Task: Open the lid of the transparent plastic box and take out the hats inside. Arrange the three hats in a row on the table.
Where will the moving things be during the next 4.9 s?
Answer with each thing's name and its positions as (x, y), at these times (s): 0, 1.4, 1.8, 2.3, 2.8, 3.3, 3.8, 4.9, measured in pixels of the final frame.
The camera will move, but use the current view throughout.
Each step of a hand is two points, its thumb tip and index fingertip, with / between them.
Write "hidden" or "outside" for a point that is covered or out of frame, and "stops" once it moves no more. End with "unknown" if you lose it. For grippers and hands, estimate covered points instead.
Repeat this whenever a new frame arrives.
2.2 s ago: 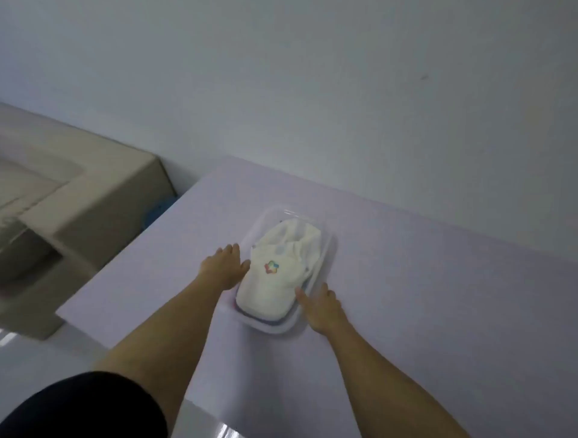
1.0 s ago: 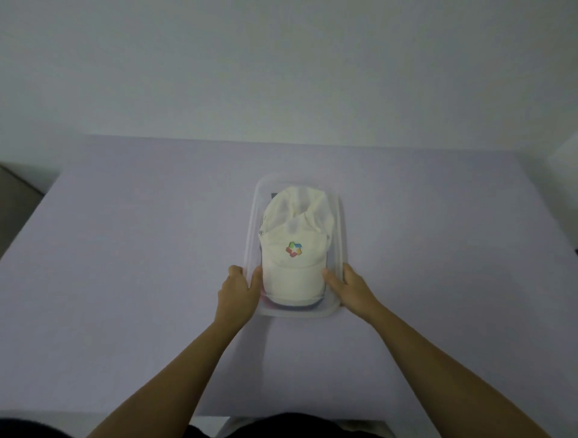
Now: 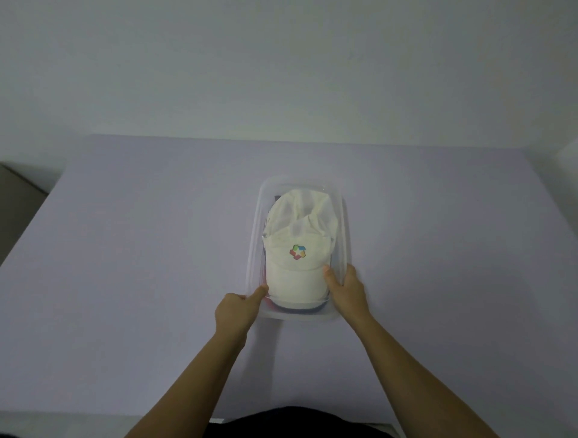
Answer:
transparent plastic lid: (298, 248) (209, 214) (213, 251) (217, 254) (212, 251) stops
white cap with colorful logo: (299, 249) (299, 249) (299, 249) (299, 249) (299, 249) (298, 221) (398, 208) (379, 194)
red cap with black patch: hidden (266, 294) (266, 294) (266, 294) (266, 294) (266, 294) (266, 294) (292, 251)
left hand: (263, 284)/(253, 307) (162, 252)/(147, 233) (170, 286)/(162, 272) (179, 286)/(163, 275) (252, 243)/(244, 232) stops
right hand: (326, 266)/(337, 263) (335, 291)/(346, 257) (337, 289)/(347, 253) (334, 289)/(345, 251) (303, 311)/(288, 247) (327, 255)/(309, 213) (417, 251)/(401, 214) (308, 308)/(287, 247)

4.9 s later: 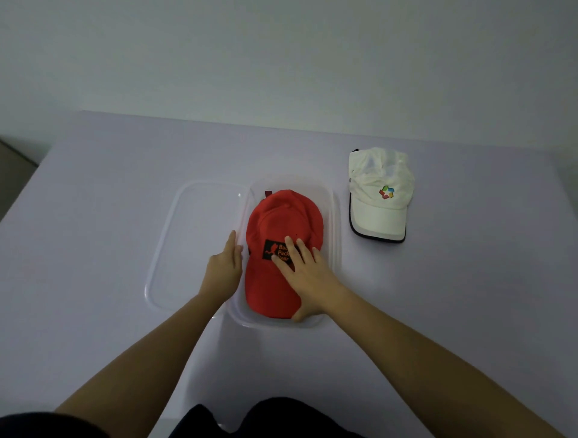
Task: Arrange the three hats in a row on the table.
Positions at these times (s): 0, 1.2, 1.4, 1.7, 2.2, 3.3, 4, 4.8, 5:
red cap with black patch: (282, 253) (495, 303) (504, 317) (493, 304) stops
dark gray cap with maroon brim: hidden (294, 268) (294, 268) (294, 268) (294, 268) (298, 253) (415, 310) (409, 277) (421, 283)
left hand: (237, 245)/(230, 230) (474, 249)/(465, 247) (491, 279)/(472, 264) (477, 287)/(467, 265) (454, 261)/(429, 233) (276, 220)/(271, 217) (389, 271)/(386, 275) (399, 307)/(415, 276) (424, 314)/(430, 282)
right hand: (293, 317)/(275, 251) (550, 317)/(568, 280) (533, 322)/(547, 292) (522, 309)/(520, 291) (490, 273)/(511, 243) (314, 227)/(327, 198) (444, 309)/(435, 285) (444, 331)/(434, 286) (444, 321)/(451, 280)

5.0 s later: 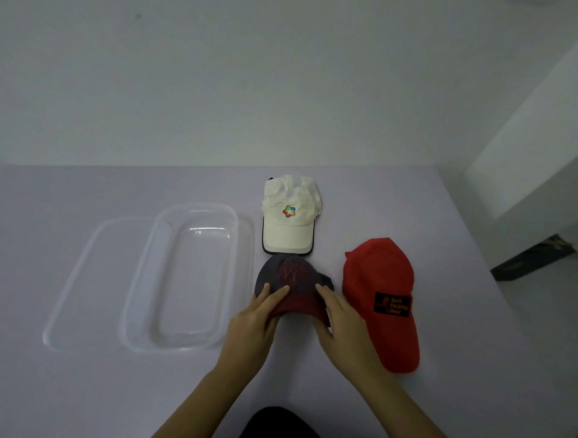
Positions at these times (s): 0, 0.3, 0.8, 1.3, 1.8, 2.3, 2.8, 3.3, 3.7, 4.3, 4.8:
dark gray cap with maroon brim: (293, 284) (288, 278) (294, 280) (304, 281) (306, 282) (299, 281) (302, 282) (293, 291) (278, 292) (298, 316) (294, 310)
left hand: (284, 311)/(288, 281) (283, 298)/(284, 281) (280, 311)/(286, 283) (284, 316)/(292, 276) (288, 317)/(302, 281) (289, 307)/(286, 278) (287, 321)/(297, 289) (254, 241)/(260, 237) (258, 222)/(277, 234) (268, 260)/(271, 276) (263, 263)/(267, 274)
right hand: (315, 318)/(317, 279) (319, 314)/(312, 279) (319, 305)/(319, 272) (335, 312)/(329, 274) (333, 317)/(331, 271) (317, 313)/(324, 269) (322, 320)/(315, 277) (321, 324)/(306, 292) (322, 333)/(320, 276) (313, 269)/(313, 272) (310, 261)/(312, 270)

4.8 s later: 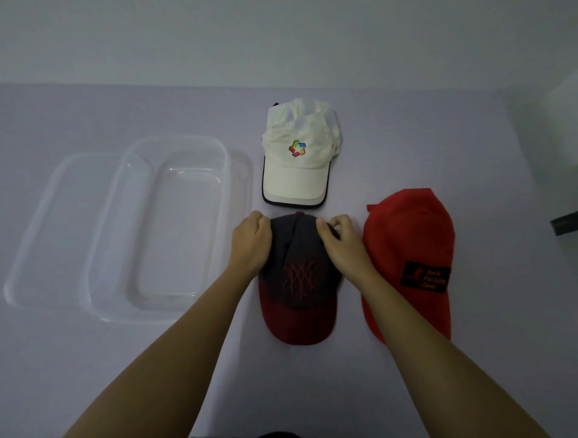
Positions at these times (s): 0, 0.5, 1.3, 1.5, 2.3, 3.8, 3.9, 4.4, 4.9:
dark gray cap with maroon brim: (299, 277) (297, 274) (292, 274) (292, 274) (290, 280) (288, 280) (288, 282) (286, 277) (289, 276)
left hand: (262, 217)/(267, 231) (263, 217)/(265, 230) (272, 328)/(267, 281) (274, 325)/(265, 281) (268, 325)/(251, 272) (256, 217)/(260, 238) (255, 217)/(260, 240) (267, 215)/(260, 241) (261, 211)/(263, 229)
right hand: (323, 216)/(325, 228) (330, 224)/(326, 228) (322, 333)/(326, 289) (309, 324)/(331, 277) (340, 319)/(346, 271) (319, 226)/(316, 236) (318, 226)/(317, 238) (320, 221)/(316, 232) (322, 216)/(317, 229)

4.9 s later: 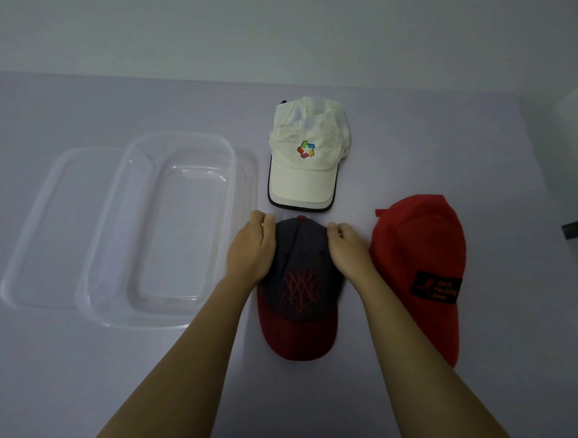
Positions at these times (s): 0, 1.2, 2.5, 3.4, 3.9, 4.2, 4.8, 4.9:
red cap with black patch: (422, 278) (425, 273) (467, 267) (485, 300) (437, 285) (493, 301) (424, 303) (424, 303)
left hand: (268, 214)/(270, 232) (415, 338)/(409, 285) (442, 325)/(420, 260) (388, 263)/(373, 212) (417, 195)/(440, 200) (467, 203)/(466, 225) (393, 242)/(389, 246) (393, 243)/(390, 245)
right hand: (331, 221)/(325, 234) (447, 342)/(460, 302) (517, 330)/(520, 272) (516, 359)/(526, 303) (520, 315)/(535, 261) (524, 240)/(517, 229) (472, 244)/(449, 259) (468, 254)/(448, 266)

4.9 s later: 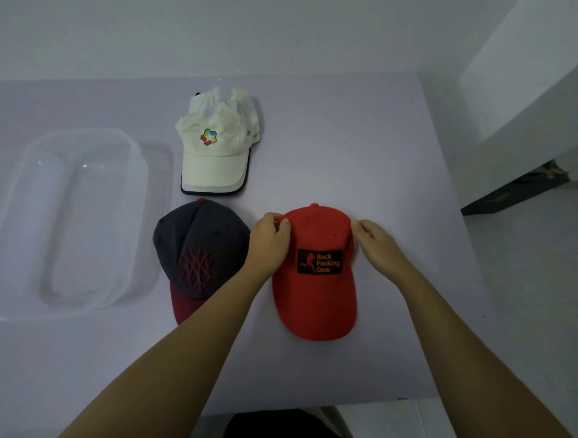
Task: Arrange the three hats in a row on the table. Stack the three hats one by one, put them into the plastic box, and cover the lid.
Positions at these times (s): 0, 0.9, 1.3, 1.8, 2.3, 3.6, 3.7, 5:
white cap with colorful logo: (215, 141) (215, 141) (215, 141) (215, 141) (215, 141) (215, 141) (215, 141) (189, 108)
red cap with black patch: (316, 268) (317, 260) (314, 259) (319, 256) (313, 250) stops
left hand: (285, 216)/(288, 219) (292, 198)/(292, 209) (288, 194)/(290, 208) (282, 192)/(286, 210) (283, 214)/(272, 196) (293, 244)/(260, 215) (280, 233)/(251, 199) (183, 151)/(158, 107)
right hand: (353, 220)/(343, 234) (343, 198)/(324, 203) (333, 199)/(327, 214) (344, 196)/(340, 213) (373, 222)/(365, 211) (343, 219)/(350, 200) (339, 200)/(346, 175) (202, 150)/(216, 108)

